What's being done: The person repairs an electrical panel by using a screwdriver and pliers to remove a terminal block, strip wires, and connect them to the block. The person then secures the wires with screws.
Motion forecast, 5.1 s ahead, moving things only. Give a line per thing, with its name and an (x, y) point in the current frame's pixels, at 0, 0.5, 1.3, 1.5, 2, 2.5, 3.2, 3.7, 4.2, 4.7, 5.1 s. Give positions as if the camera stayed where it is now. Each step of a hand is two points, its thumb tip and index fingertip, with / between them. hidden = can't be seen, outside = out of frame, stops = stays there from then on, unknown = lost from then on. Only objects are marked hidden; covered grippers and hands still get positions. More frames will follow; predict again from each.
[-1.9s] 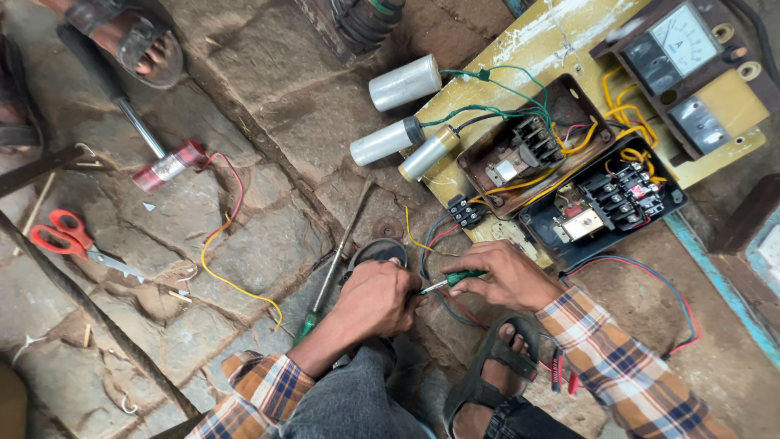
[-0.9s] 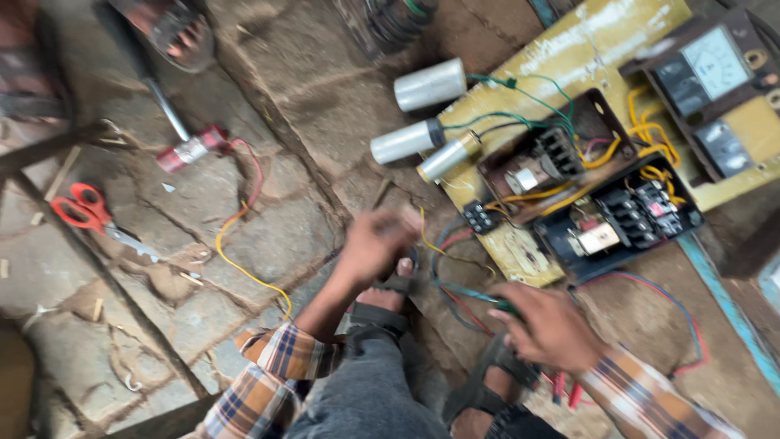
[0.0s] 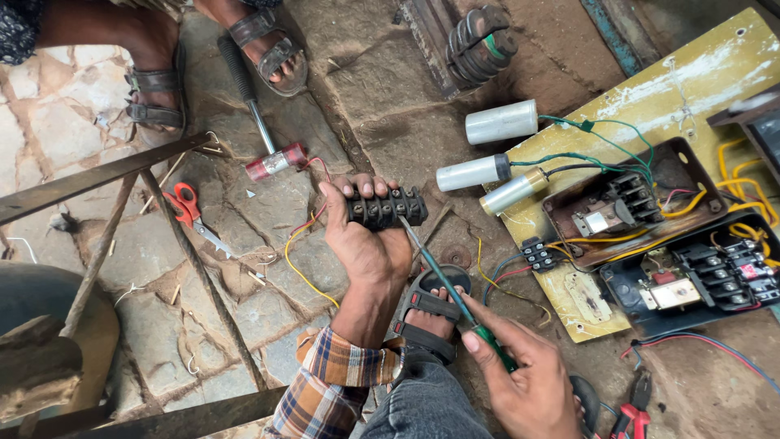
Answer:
black terminal block: (386, 209) (389, 209) (385, 207) (382, 210) (374, 206) (382, 213) (388, 215) (438, 249) (439, 250) (453, 264) (452, 264)
green-handled screwdriver with teal shaft: (457, 295) (445, 310) (436, 302) (430, 292) (429, 285) (441, 325) (428, 289) (490, 336) (550, 279) (544, 353) (547, 351)
left hand: (316, 186)/(347, 193) (325, 186)/(350, 199) (324, 194)/(349, 205) (315, 195)/(343, 202) (306, 195)/(336, 200) (318, 195)/(345, 207) (326, 194)/(349, 203) (406, 227)/(432, 224) (420, 217)/(463, 212) (441, 231)/(483, 223) (444, 235)/(478, 219)
right hand: (468, 339)/(469, 298) (470, 326)/(435, 300) (459, 325)/(430, 305) (443, 329)/(433, 296) (443, 325)/(438, 289) (464, 327)/(423, 305) (440, 325)/(424, 315) (497, 354)/(501, 350) (564, 319)/(563, 283) (587, 389)/(569, 357) (584, 392)/(572, 354)

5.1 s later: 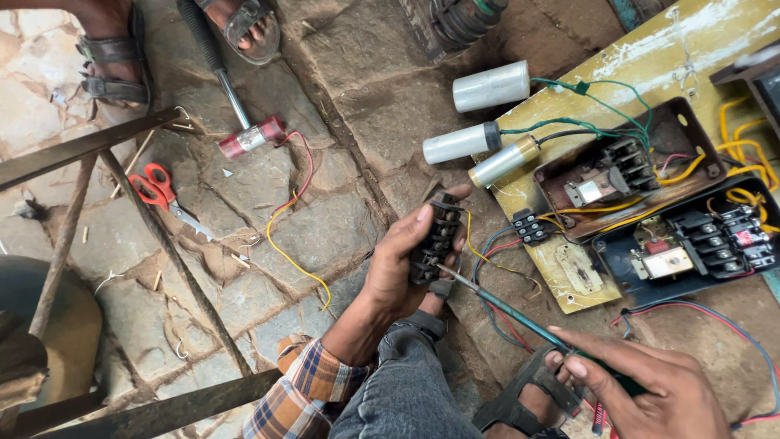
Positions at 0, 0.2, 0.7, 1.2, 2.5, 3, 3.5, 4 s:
black terminal block: (436, 239) (445, 245) (454, 252) (442, 246) (437, 246) (420, 230) (432, 216) (435, 222)
green-handled screwdriver with teal shaft: (536, 327) (547, 332) (552, 332) (547, 336) (516, 317) (558, 308) (503, 321) (502, 339)
short yellow wire: (494, 265) (494, 265) (494, 265) (494, 265) (494, 265) (494, 265) (494, 265) (482, 237)
left hand: (427, 208)/(465, 190) (447, 228)/(473, 195) (461, 235)/(483, 210) (434, 214)/(476, 207) (436, 218)/(465, 209) (401, 201)/(432, 185) (409, 200)/(439, 195) (422, 212)/(425, 204)
right hand: (574, 368)/(563, 330) (591, 372)/(575, 332) (600, 368)/(584, 336) (585, 374)/(572, 335) (584, 362)/(584, 327) (592, 337)/(597, 319) (482, 350)/(497, 345) (477, 232)/(493, 228)

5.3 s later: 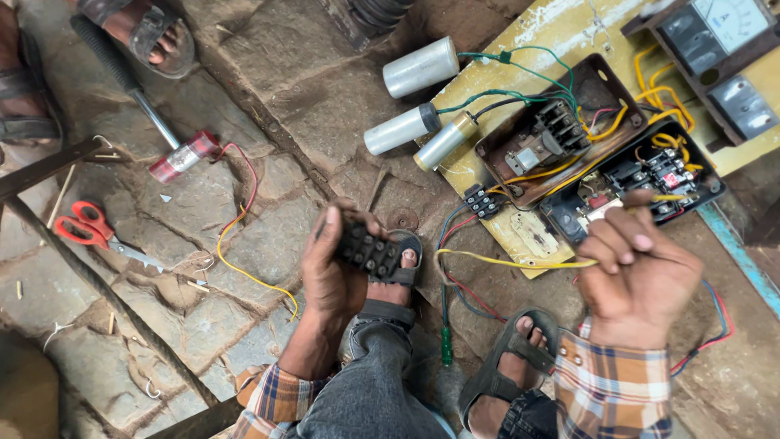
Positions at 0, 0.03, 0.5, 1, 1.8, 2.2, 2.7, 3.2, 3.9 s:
black terminal block: (367, 249) (369, 250) (379, 244) (376, 216) (381, 223) (386, 229) (389, 232) stops
short yellow wire: (548, 266) (553, 266) (541, 262) (445, 266) (456, 267) (448, 294) (435, 333) (449, 304) (465, 269)
left hand: (332, 210)/(353, 205) (341, 213)/(361, 209) (347, 207)/(381, 212) (352, 209)/(368, 190) (383, 234)/(354, 204) (399, 244)/(369, 208) (400, 250)/(368, 217) (395, 249)/(366, 220) (391, 250)/(367, 222)
right hand: (647, 209)/(650, 209) (652, 210)/(658, 210) (639, 215)/(624, 206) (430, 252)/(436, 244) (435, 250)/(439, 251) (424, 257)/(432, 237) (431, 255)/(432, 235) (433, 258)/(425, 239) (436, 245)/(439, 241)

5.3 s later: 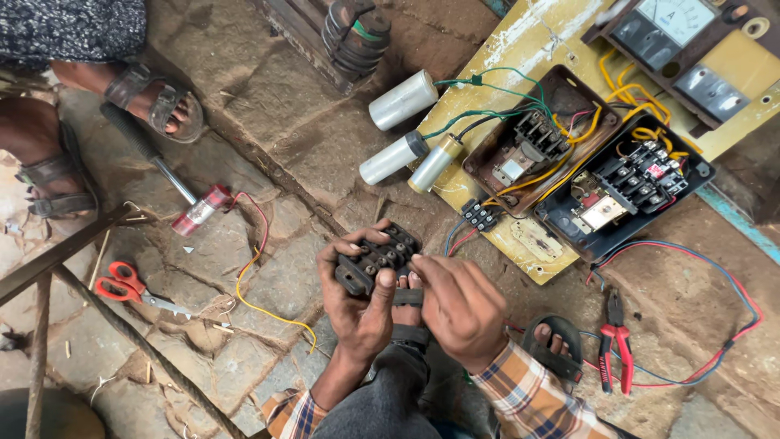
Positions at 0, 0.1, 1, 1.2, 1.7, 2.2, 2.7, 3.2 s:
black terminal block: (377, 259) (373, 260) (410, 247) (406, 257) (408, 261) (418, 259) (406, 278) (399, 278)
short yellow wire: hidden hidden (452, 317) (458, 326) (473, 347) (457, 329) (455, 338) (454, 347)
left hand: (392, 271)/(358, 250) (389, 274)/(353, 252) (384, 262)/(386, 217) (409, 262)/(416, 236) (405, 272)/(413, 236) (403, 270)/(393, 221) (368, 285)/(396, 246) (403, 265)/(413, 224)
right hand: (430, 272)/(421, 253) (427, 269)/(423, 251) (442, 258)/(444, 248) (455, 269)/(445, 249) (435, 274)/(440, 283) (435, 275)/(429, 277) (442, 273)/(432, 261) (421, 274)/(416, 290)

